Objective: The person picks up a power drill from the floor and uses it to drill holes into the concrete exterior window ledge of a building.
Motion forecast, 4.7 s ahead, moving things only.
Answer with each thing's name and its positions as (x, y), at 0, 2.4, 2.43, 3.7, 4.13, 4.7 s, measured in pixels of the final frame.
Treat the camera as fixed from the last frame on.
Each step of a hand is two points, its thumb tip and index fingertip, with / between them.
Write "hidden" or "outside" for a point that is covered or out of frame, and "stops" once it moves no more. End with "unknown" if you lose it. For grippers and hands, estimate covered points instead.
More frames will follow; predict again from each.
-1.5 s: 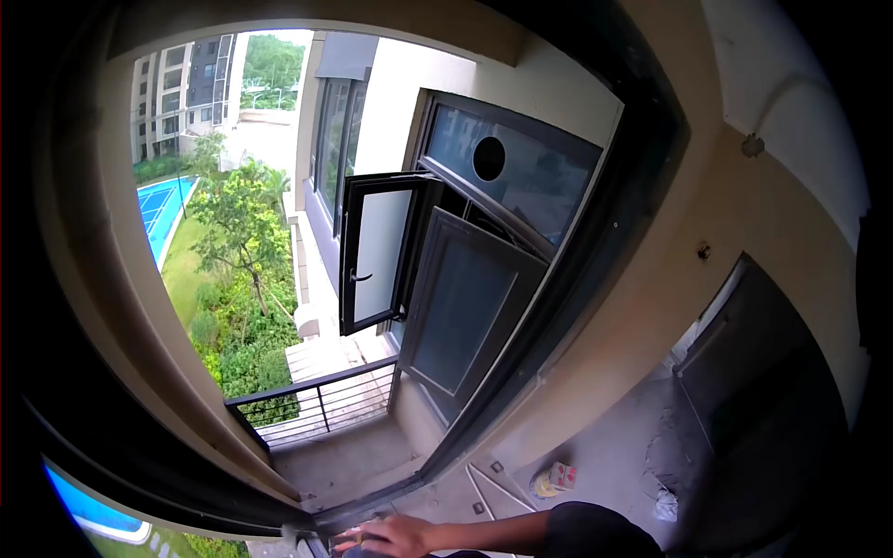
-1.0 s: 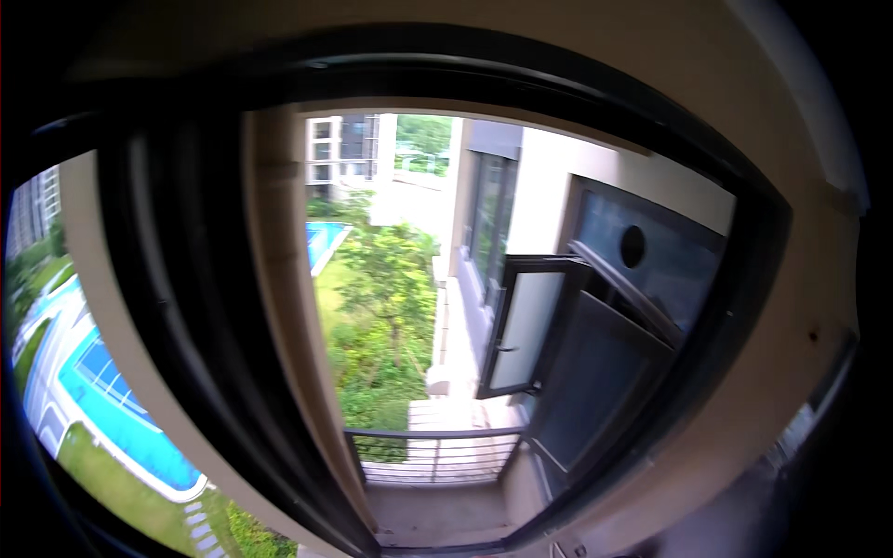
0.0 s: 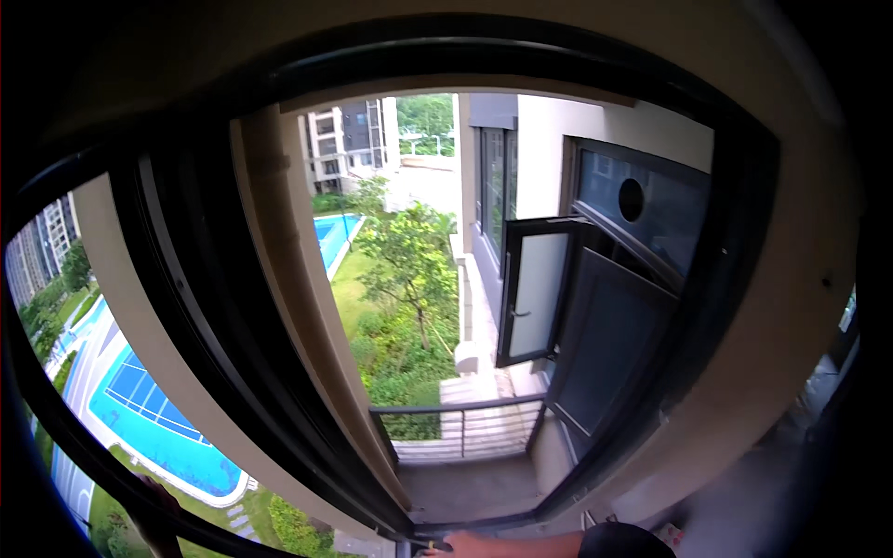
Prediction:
right hand: (435, 557)/(447, 550) outside outside outside outside outside

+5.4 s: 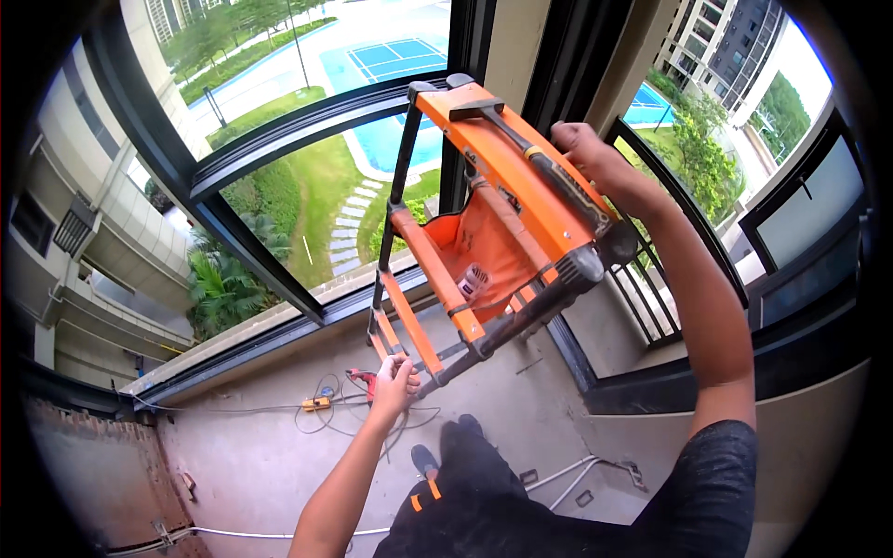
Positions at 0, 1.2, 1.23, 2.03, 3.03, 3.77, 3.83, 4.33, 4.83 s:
orange and black stepladder: (474, 237) (582, 355) (603, 375) (658, 533) (653, 544) (643, 528) (647, 522) (646, 526) (556, 433)
hammer with black and yellow handle: (530, 151) (530, 151) (530, 151) (530, 151) outside outside outside (737, 556) (774, 461)
small clear plastic pack of screws: (473, 282) (473, 282) (473, 282) (473, 282) hidden hidden hidden hidden (448, 434)
left hand: (412, 358)/(414, 360) (532, 329)/(532, 309) (542, 339)/(543, 318) (635, 499)/(636, 474) (420, 444)/(409, 444) (639, 539)/(647, 535) (637, 537)/(645, 532) (657, 540)/(665, 533) (456, 449)/(458, 436)
right hand: (558, 140)/(566, 140) (605, 367)/(601, 366) (611, 382)/(607, 381) outside outside outside outside outside (756, 520)/(758, 514)

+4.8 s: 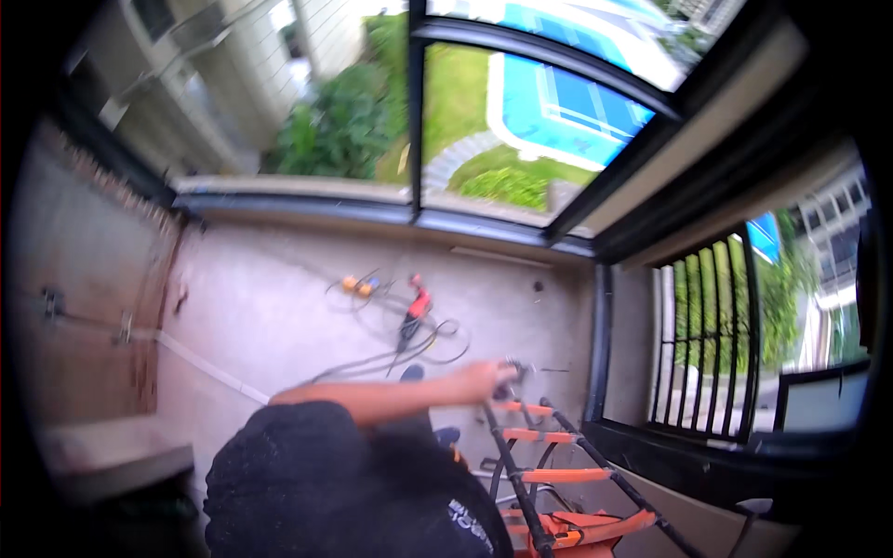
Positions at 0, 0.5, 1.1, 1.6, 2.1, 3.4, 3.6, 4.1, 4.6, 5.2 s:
hammer with black and yellow handle: (746, 527) (581, 397) (453, 340) (329, 321) (303, 323) (303, 323) (303, 323) (303, 323) hidden hidden
small clear plastic pack of screws: (512, 375) (323, 374) (291, 363) (297, 346) (311, 378) (317, 346) (317, 346) hidden hidden hidden
red and black corded power drill: (416, 308) (416, 308) (416, 308) (416, 308) (416, 308) (484, 303) (477, 316) (603, 322) (605, 278) (599, 273)
left hand: (509, 392)/(517, 382) (333, 370)/(324, 371) (285, 364)/(281, 369) (294, 349)/(296, 357) (307, 382)/(309, 387) (436, 273)/(458, 297) (477, 275)/(490, 294) (613, 290)/(610, 305) (608, 258)/(609, 276) (603, 258)/(602, 274)
right hand: outside (591, 407)/(600, 407) (449, 347)/(456, 353) (326, 325)/(331, 329) (387, 292)/(390, 287) (462, 345)/(465, 345) (463, 355)/(464, 357) (574, 348)/(578, 345) (593, 284)/(591, 286) (592, 273)/(589, 274)

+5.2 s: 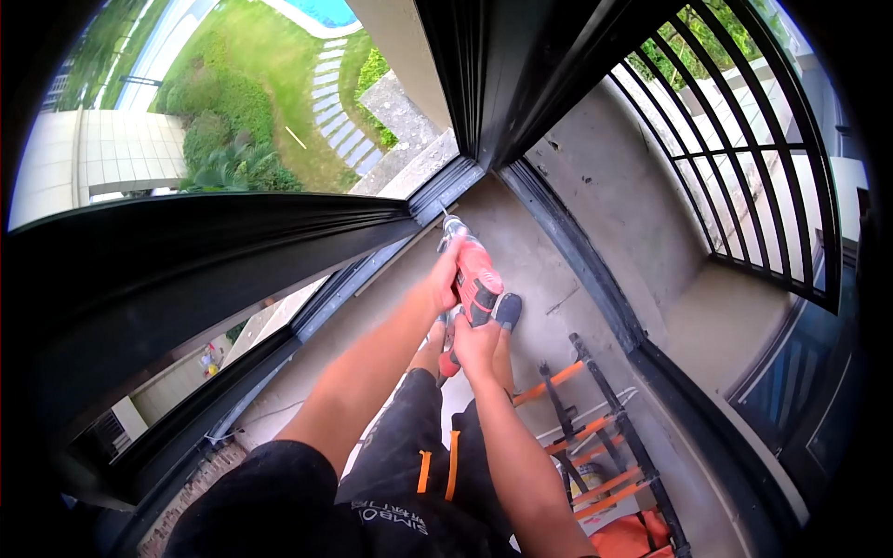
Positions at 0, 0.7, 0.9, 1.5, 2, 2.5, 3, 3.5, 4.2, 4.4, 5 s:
red and black corded power drill: (473, 275) (475, 263) (466, 264) (456, 245) (461, 239) stops
left hand: (460, 234)/(483, 254) (476, 244)/(483, 251) (469, 247)/(476, 255) (492, 268)/(449, 256) (483, 276)/(433, 241) (482, 275)/(441, 229) (481, 274)/(444, 228) (480, 275)/(448, 224) (476, 272)/(446, 221) (477, 275)/(443, 226) (478, 273)/(442, 227)
right hand: (456, 314)/(455, 318) (461, 307)/(462, 316) (460, 309)/(462, 315) (459, 297)/(465, 299) (452, 292)/(457, 294) (450, 289)/(456, 294) (449, 286)/(456, 291) (447, 286)/(453, 292) (443, 284)/(447, 290) stops

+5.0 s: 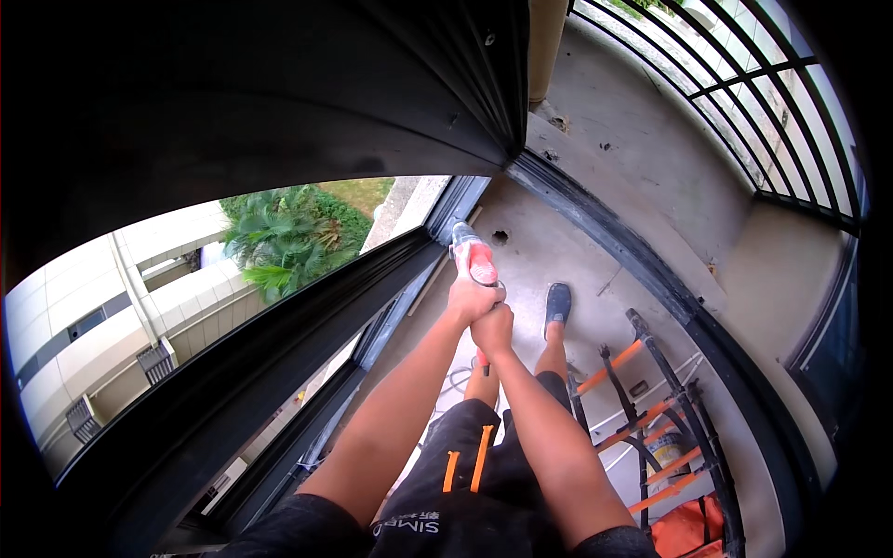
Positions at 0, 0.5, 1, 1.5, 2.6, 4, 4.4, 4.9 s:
left hand: (503, 294)/(461, 252) (503, 294)/(461, 250) (503, 293)/(461, 248) (501, 290)/(462, 256) (503, 290)/(463, 243) (478, 328)/(461, 303) (479, 325)/(462, 302) (484, 324)/(468, 304)
right hand: (475, 307)/(482, 307) (477, 306)/(483, 308) (476, 305)/(483, 307) (476, 305)/(483, 308) (475, 303)/(481, 303) (469, 290)/(470, 294) (468, 290)/(470, 293) (476, 282)/(478, 285)

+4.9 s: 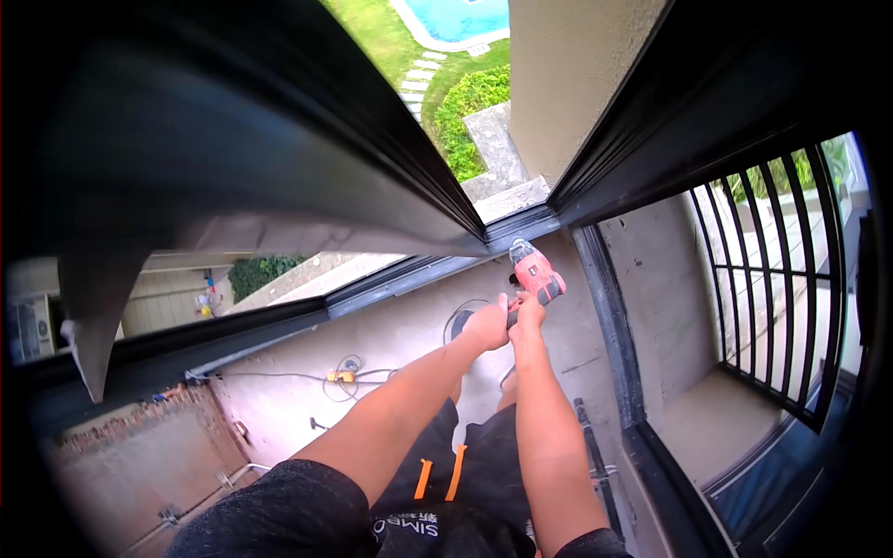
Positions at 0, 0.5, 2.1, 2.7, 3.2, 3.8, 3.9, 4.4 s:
red and black corded power drill: (534, 275) (536, 281) (537, 269) (525, 266) (531, 278) (533, 274) (541, 286) (538, 378)
left hand: (504, 329)/(497, 305) (501, 338)/(493, 313) (495, 315)/(487, 292) (494, 311)/(487, 285) (497, 320)/(492, 296) (493, 314)/(494, 280) (498, 327)/(500, 294) (486, 446)/(485, 399)
right hand: (514, 293)/(514, 296) (515, 302)/(512, 307) (509, 285)/(507, 288) (507, 283)/(504, 285) (514, 293)/(514, 295) (515, 283)/(514, 286) (520, 297)/(521, 301) (512, 404)/(511, 396)

